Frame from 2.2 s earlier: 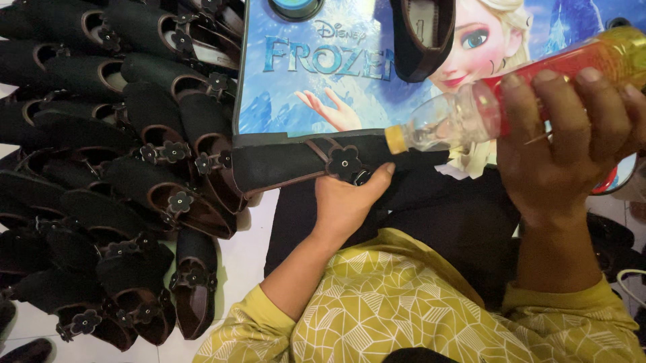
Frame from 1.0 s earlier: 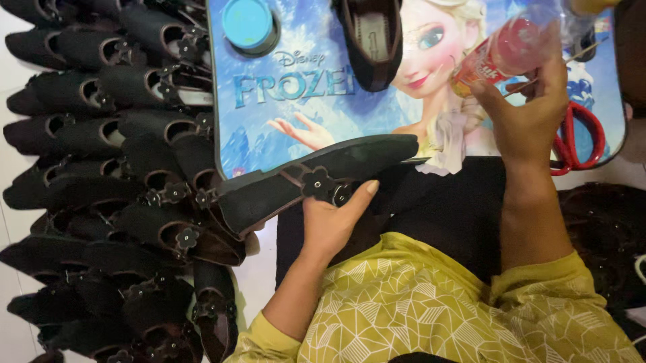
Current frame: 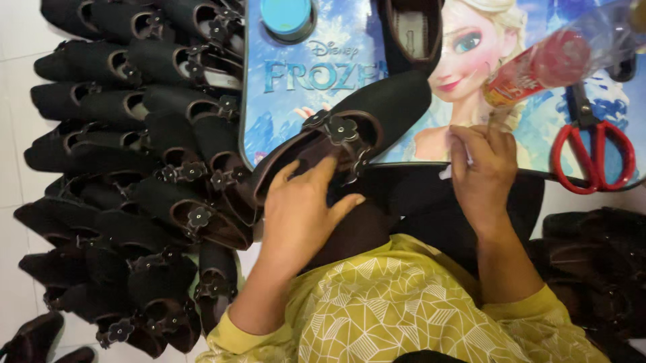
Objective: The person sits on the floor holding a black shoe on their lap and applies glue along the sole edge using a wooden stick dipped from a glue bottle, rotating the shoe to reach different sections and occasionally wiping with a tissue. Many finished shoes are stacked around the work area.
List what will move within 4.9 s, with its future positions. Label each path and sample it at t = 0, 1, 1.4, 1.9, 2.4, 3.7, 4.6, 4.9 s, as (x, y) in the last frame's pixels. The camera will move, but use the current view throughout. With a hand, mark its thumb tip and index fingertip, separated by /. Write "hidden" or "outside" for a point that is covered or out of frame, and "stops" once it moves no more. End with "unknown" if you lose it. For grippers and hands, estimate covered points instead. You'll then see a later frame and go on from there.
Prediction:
black shoe with flower strap: (343, 131) (347, 135) (355, 146) (353, 145) (356, 146) stops
white tissue: (456, 161) (454, 161) (388, 203) (380, 181) (384, 194) (392, 196) (396, 192) (398, 194)
thin wooden stick: (492, 123) (494, 121) (462, 150) (417, 191) (434, 157) (443, 152) (443, 159) (444, 158)
left hand: (362, 196)/(337, 160) (335, 128)/(353, 142) (348, 173)/(369, 165) (346, 173)/(369, 161) (366, 184)/(369, 168) (374, 183)/(370, 165) stops
right hand: (454, 139)/(455, 132) (453, 138)/(454, 134) (390, 176)/(393, 170) (386, 187)/(383, 183) (386, 178)/(386, 169) (389, 175)/(394, 172) stops

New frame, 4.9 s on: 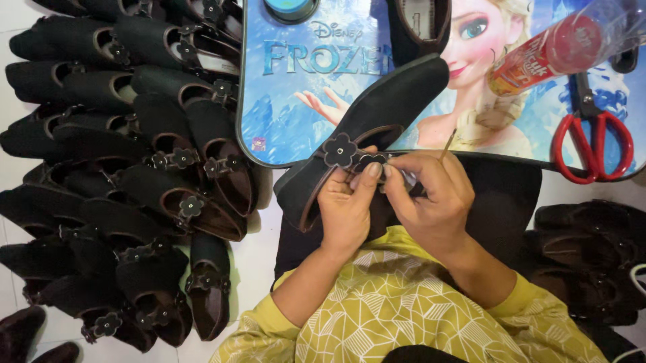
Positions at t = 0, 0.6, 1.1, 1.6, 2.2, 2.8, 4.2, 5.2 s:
black shoe with flower strap: (359, 133) (358, 119) (349, 116) (364, 126) (339, 151) (339, 172) stops
white tissue: (402, 179) (441, 176) (395, 188) (419, 166) (460, 127) stops
thin wooden stick: (448, 143) (445, 138) (443, 133) (473, 134) (525, 111) (449, 181) (398, 168) (398, 163)
left hand: (375, 169)/(370, 150) (368, 176)/(333, 126) (322, 160)/(316, 131) (324, 164)/(321, 133) (359, 179)/(352, 163) (378, 177)/(369, 168) (384, 174)/(370, 153) (381, 173)/(377, 161)
right hand: (390, 161)/(398, 159) (461, 150)/(462, 146) (394, 175)/(396, 169) (407, 153)/(411, 150) (492, 134)/(476, 119) (465, 195)/(477, 146) (411, 175)/(411, 168) (406, 173)/(411, 162)

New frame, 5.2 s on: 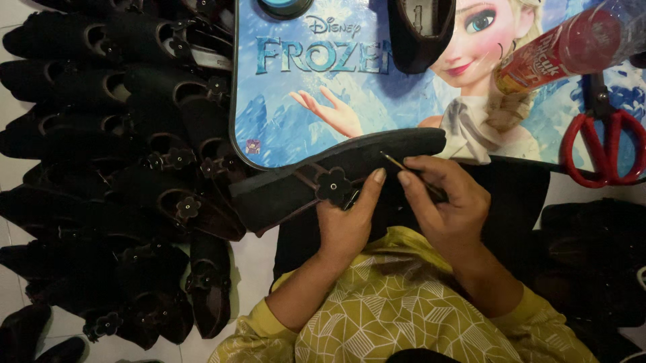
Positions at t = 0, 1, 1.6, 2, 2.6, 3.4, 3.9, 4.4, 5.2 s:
black shoe with flower strap: (338, 174) (337, 175) (337, 174) (336, 174) (336, 175) (335, 172) (336, 170) (332, 159) (333, 159)
thin wooden stick: (398, 164) (393, 165) (393, 165) (398, 163) (391, 166) (388, 165) (397, 160) (389, 153) (401, 143)
left hand: (380, 175)/(376, 162) (382, 174)/(376, 157) (381, 173)/(366, 146) (381, 175)/(377, 161) (381, 175)/(379, 164) (382, 174)/(379, 161) (381, 171)/(379, 160) (378, 162)/(373, 148) (383, 161)/(376, 151)
right hand: (406, 175)/(412, 164) (400, 177)/(405, 167) (399, 177)/(405, 169) (405, 175)/(408, 167) (398, 176)/(402, 168) (398, 175)/(404, 166) (401, 171)/(408, 163) (398, 164)/(405, 153) (406, 154)/(412, 142)

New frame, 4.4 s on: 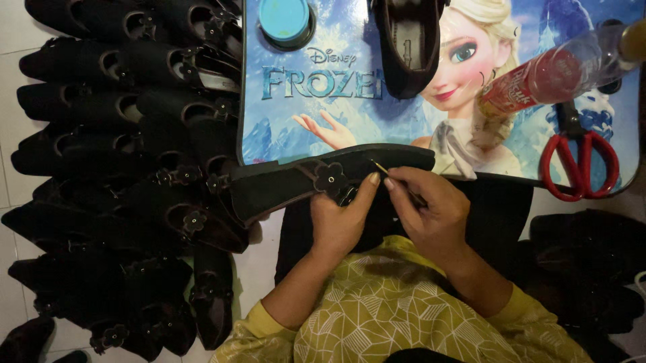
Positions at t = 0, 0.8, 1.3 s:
thin wooden stick: (384, 170) (394, 162) (394, 162)

